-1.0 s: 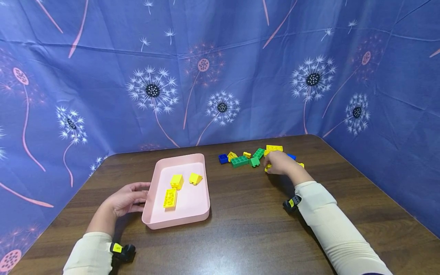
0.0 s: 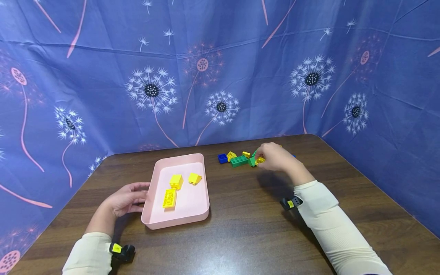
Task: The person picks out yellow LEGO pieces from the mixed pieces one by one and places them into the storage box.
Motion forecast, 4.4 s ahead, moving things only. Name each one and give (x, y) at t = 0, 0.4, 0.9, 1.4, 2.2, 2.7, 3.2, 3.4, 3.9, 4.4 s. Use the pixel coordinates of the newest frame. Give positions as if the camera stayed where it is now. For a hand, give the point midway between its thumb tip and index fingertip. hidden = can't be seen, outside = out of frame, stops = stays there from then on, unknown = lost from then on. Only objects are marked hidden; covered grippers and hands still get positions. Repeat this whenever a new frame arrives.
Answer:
small yellow LEGO brick: (261, 160) (257, 160) (244, 162) (225, 164) (196, 162) (189, 161) (190, 165) (191, 170) stops
right hand: (263, 163) (259, 163) (244, 165) (225, 167) (197, 165) (190, 164) (192, 167) (191, 167) (191, 165) (193, 162)

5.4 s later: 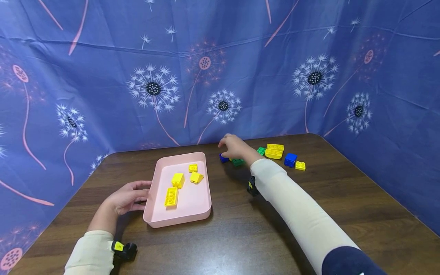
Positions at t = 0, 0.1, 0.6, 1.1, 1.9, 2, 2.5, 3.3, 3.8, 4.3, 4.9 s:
chunky yellow LEGO block: (232, 155) (232, 155) (232, 155) (231, 156) (230, 158) (230, 158) (229, 155) (222, 153) (213, 150) (201, 151) (184, 155)
right hand: (224, 152) (227, 153) (234, 154) (233, 159) (233, 161) (233, 160) (230, 159) (223, 157) (212, 154) (201, 154) (182, 159)

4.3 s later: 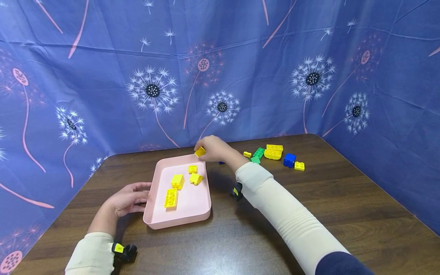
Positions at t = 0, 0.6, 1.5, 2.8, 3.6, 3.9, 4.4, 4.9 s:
chunky yellow LEGO block: (200, 152) (183, 156) (162, 171) (162, 183) stops
right hand: (200, 155) (182, 160) (162, 176) (168, 174) (200, 162) (212, 160) (232, 152) (241, 150)

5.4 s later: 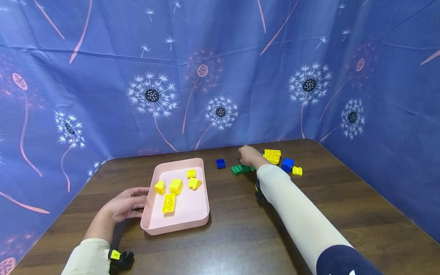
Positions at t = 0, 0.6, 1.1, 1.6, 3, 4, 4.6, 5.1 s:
thin yellow LEGO piece: hidden hidden (241, 157) (240, 155) (206, 158) (190, 197) (199, 214) (199, 216)
right hand: (243, 158) (245, 161) (245, 160) (244, 154) (208, 161) (191, 200) (197, 216) (195, 217)

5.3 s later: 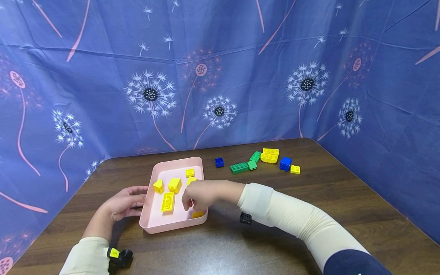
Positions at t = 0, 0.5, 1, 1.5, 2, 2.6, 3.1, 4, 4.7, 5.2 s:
long curved yellow LEGO brick: (269, 158) (269, 158) (269, 158) (269, 158) (269, 158) (269, 158) (266, 157) (263, 163) stops
right hand: (194, 213) (197, 196) (215, 186) (227, 174) (252, 157) (271, 153) (272, 163) (269, 167) (266, 169) (265, 167)

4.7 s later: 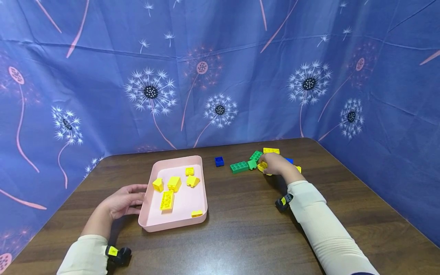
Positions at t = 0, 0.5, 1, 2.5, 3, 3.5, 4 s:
long curved yellow LEGO brick: (264, 167) (263, 166) (256, 165) (224, 178) (210, 182) (196, 185) (183, 187)
right hand: (266, 169) (265, 167) (257, 165) (222, 179) (208, 182) (195, 188) (182, 190)

